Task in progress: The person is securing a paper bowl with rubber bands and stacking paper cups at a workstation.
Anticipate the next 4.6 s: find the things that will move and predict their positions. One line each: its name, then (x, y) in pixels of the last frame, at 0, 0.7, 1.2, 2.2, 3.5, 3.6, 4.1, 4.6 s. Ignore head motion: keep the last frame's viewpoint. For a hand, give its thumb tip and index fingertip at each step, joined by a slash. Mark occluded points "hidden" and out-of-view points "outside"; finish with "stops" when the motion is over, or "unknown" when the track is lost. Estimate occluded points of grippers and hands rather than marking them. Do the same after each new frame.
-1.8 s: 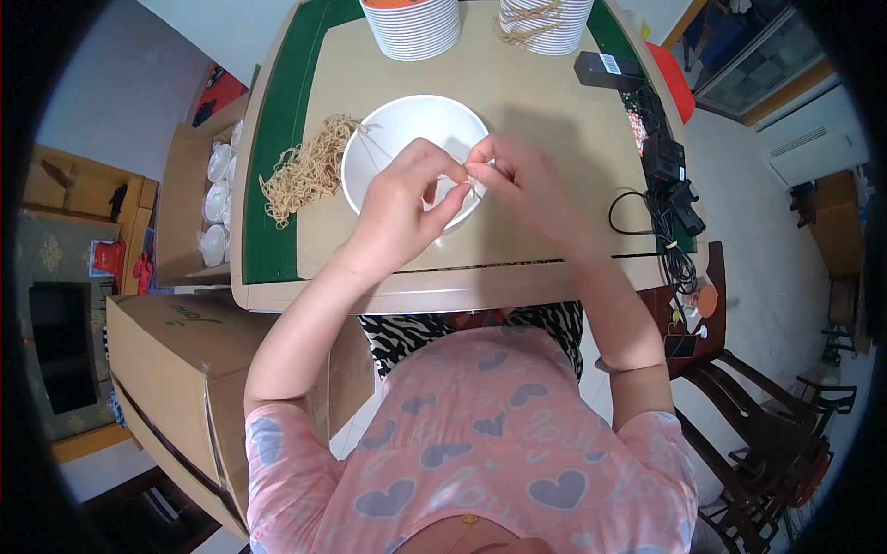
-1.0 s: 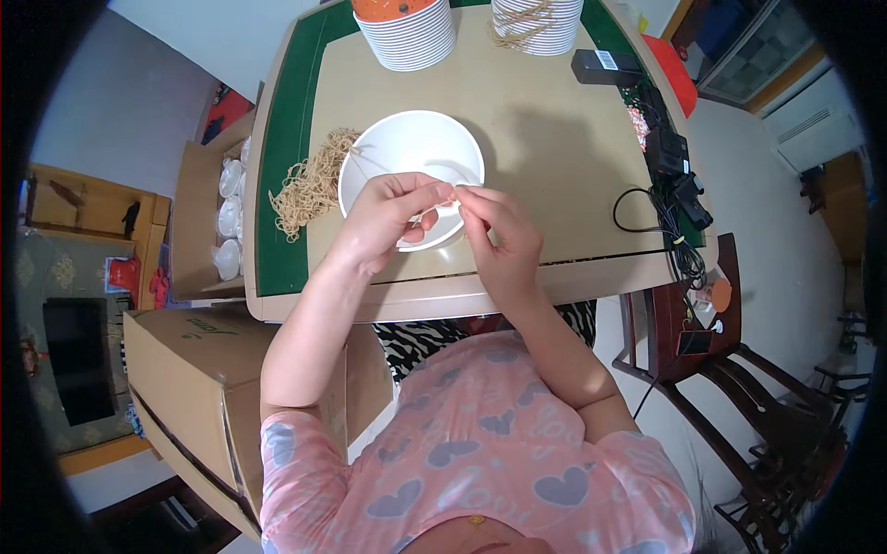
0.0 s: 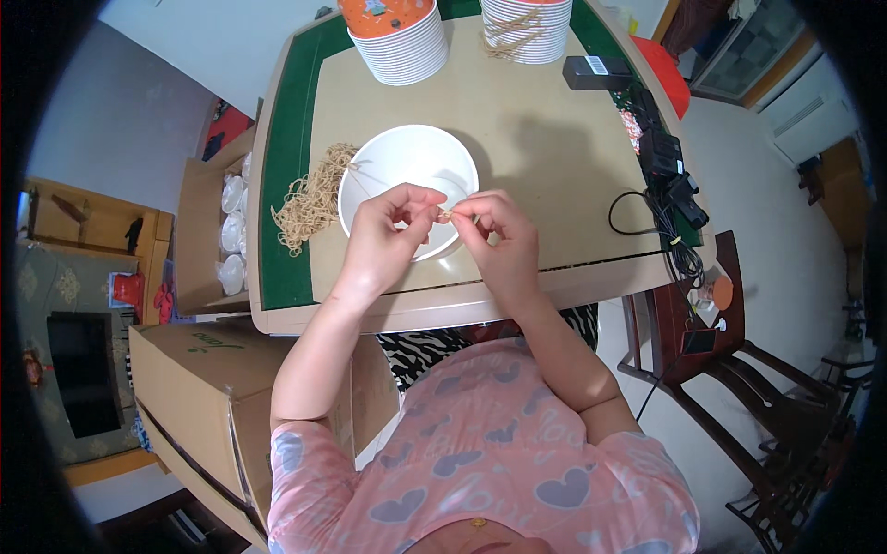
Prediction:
left hand: (435, 214)/(441, 203) (424, 218)/(424, 214) (418, 222)/(419, 219) (427, 230)/(432, 202) (422, 228)/(424, 211) (422, 227)/(424, 210) (423, 218)/(422, 213) (423, 211)/(421, 210)

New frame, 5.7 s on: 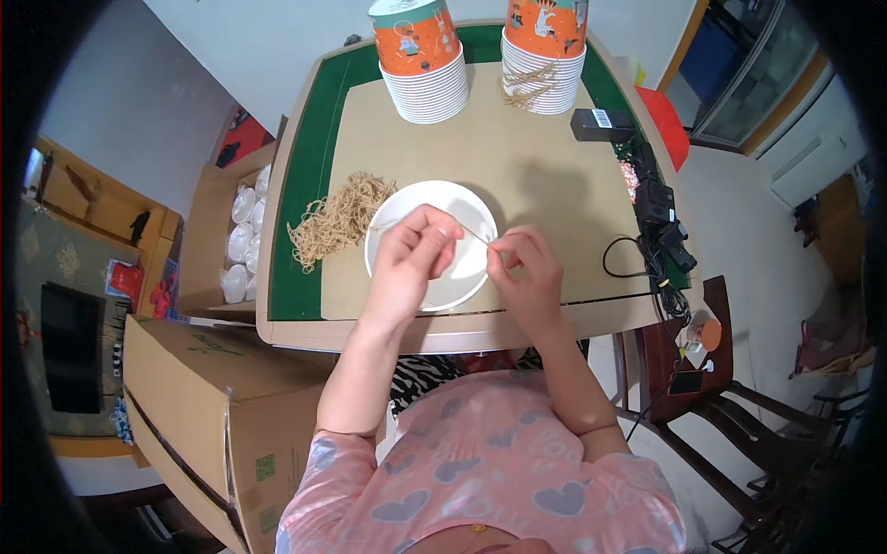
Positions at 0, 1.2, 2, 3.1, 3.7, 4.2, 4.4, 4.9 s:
orange printed paper bucket: (441, 249) (453, 245) (450, 266) outside outside outside outside outside
piece of tan twine: (471, 233) (474, 213) (458, 186) (513, 4) outside outside outside (520, 2)
left hand: (446, 223)/(457, 238) (455, 188)/(458, 162) (449, 156)/(448, 156) outside outside outside outside (551, 25)/(557, 12)
right hand: (492, 252)/(499, 249) (497, 237)/(492, 195) (488, 244)/(467, 241) outside outside outside outside outside

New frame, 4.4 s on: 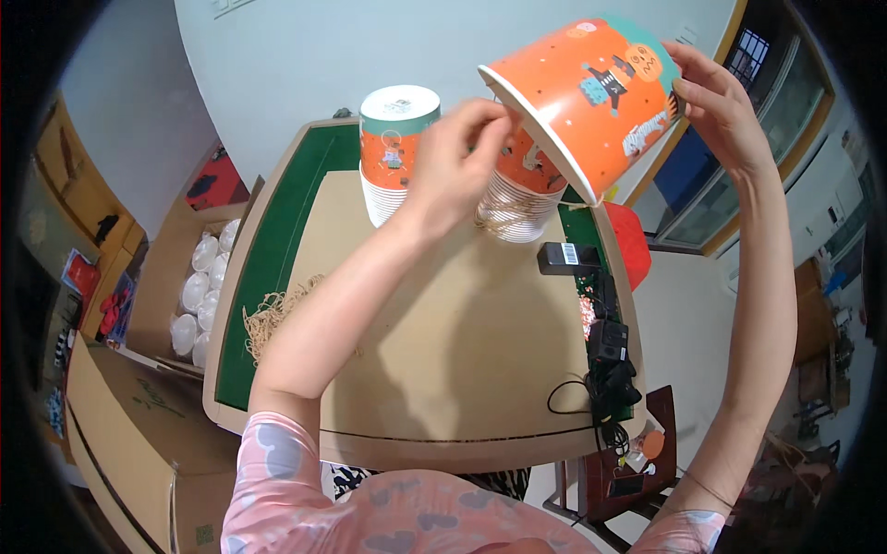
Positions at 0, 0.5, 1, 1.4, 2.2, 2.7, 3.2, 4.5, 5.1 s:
orange printed paper bucket: (585, 102) (528, 80) (537, 78) (555, 93) (534, 146) (537, 181) stops
piece of tan twine: (502, 108) (515, 132) (523, 147) (549, 177) (513, 202) hidden hidden hidden hidden
left hand: (502, 124)/(508, 115) (542, 166)/(550, 148) (533, 160)/(537, 148) (539, 182)/(551, 167) (496, 350)/(496, 321) (486, 342)/(485, 316) stops
right hand: (675, 81)/(655, 46) (589, 53)/(569, 26) (571, 52)/(548, 32) (575, 66)/(558, 49) (546, 117)/(535, 104) (733, 341)/(734, 336) (603, 482)/(598, 490) (608, 487)/(629, 498) (665, 472)/(673, 476)

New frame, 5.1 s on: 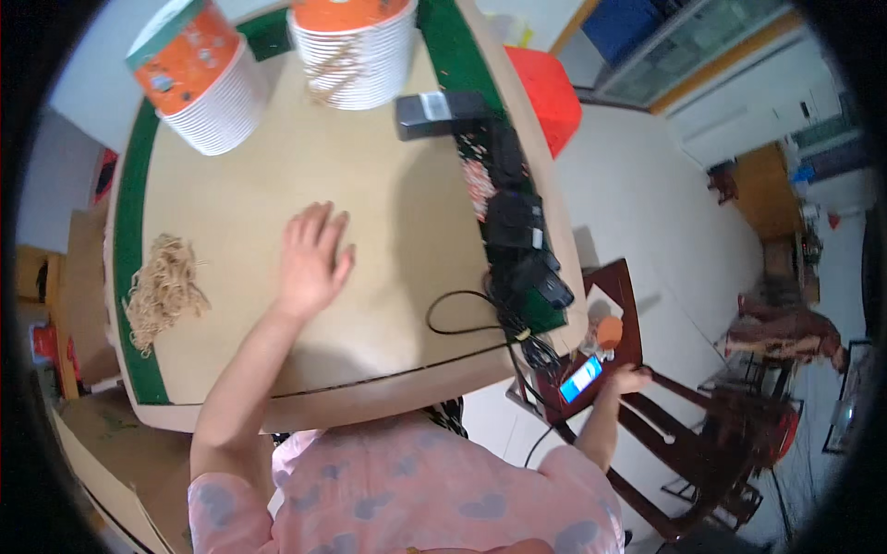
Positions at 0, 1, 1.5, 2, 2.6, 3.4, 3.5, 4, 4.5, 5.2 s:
orange printed paper bucket: (184, 55) (177, 67) (164, 63) (196, 169) (268, 297) (250, 308) stops
piece of tan twine: hidden hidden hidden hidden hidden hidden hidden (140, 289) (139, 286) (76, 282)
left hand: (345, 251)/(340, 216) (209, 154)/(212, 117) (224, 157)/(212, 124) (197, 157)/(192, 130) (185, 301)/(225, 276) (148, 309)/(145, 304) (153, 304)/(150, 300) (134, 286)/(134, 279) (132, 282)/(132, 277) unknown
right hand: (629, 363)/(640, 368) (151, 39)/(157, 34) (141, 19)/(152, 12) unknown

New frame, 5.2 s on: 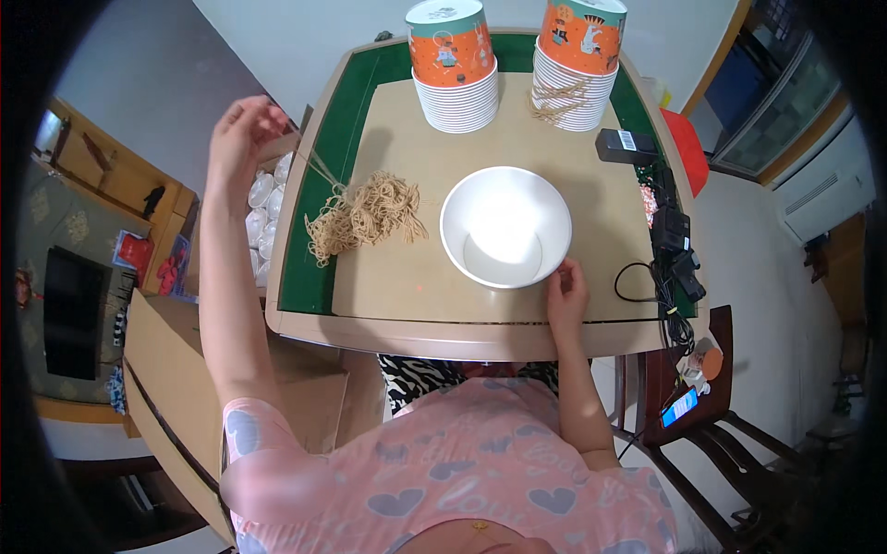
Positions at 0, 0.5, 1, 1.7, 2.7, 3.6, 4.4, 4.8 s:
orange printed paper bucket: (504, 227) (504, 227) (504, 227) (504, 227) (504, 222) (500, 227) (502, 217) (526, 213)
piece of tan twine: (310, 157) (326, 231) (440, 313) (481, 337) (476, 281) (554, 269) stops
left hand: (259, 99)/(268, 102) (319, 217)/(322, 220) (444, 333)/(441, 331) (406, 279)/(410, 262) (449, 192)/(450, 183) (464, 183)/(459, 172) (460, 190)/(454, 171) (526, 249)/(529, 237)
right hand: (554, 269)/(554, 261) (572, 294)/(565, 286) (453, 315)/(439, 317) (601, 336)/(584, 336) (562, 284)/(558, 283) stops

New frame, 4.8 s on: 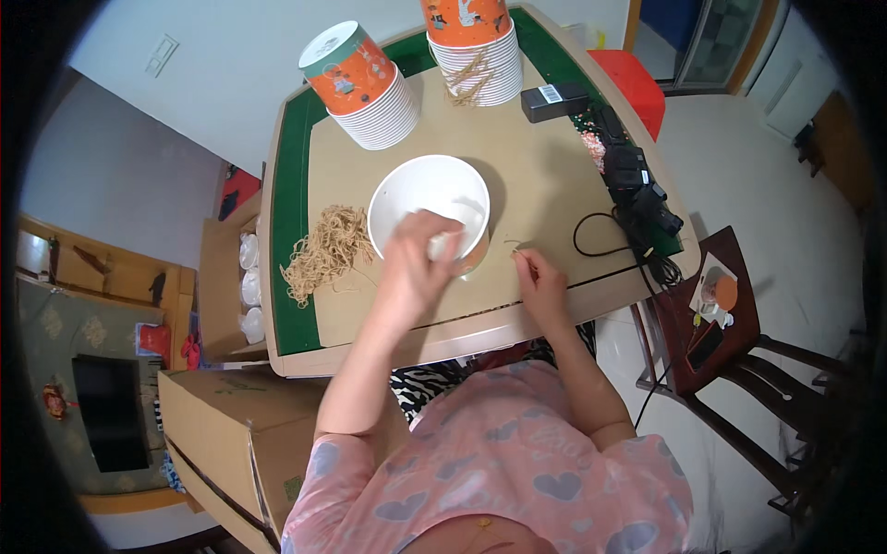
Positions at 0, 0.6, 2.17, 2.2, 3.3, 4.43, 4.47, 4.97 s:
orange printed paper bucket: (430, 208) (430, 208) (430, 208) (430, 208) (402, 209) (418, 195) stops
piece of tan twine: (513, 245) (471, 296) (479, 241) (477, 240) (470, 223) (475, 210) (474, 209) (465, 199)
left hand: (453, 239)/(452, 228) (468, 308)/(465, 292) (466, 245)/(472, 231) (467, 244)/(472, 232) (464, 231)/(465, 220) (468, 204)/(462, 187) (465, 203)/(462, 188) (453, 196)/(459, 193)
right hand: (519, 258)/(519, 258) (493, 299)/(488, 295) (487, 244)/(490, 246) (487, 244)/(490, 245) (479, 224)/(466, 186) (477, 208)/(454, 166) (477, 208)/(456, 167) (479, 205)/(475, 203)

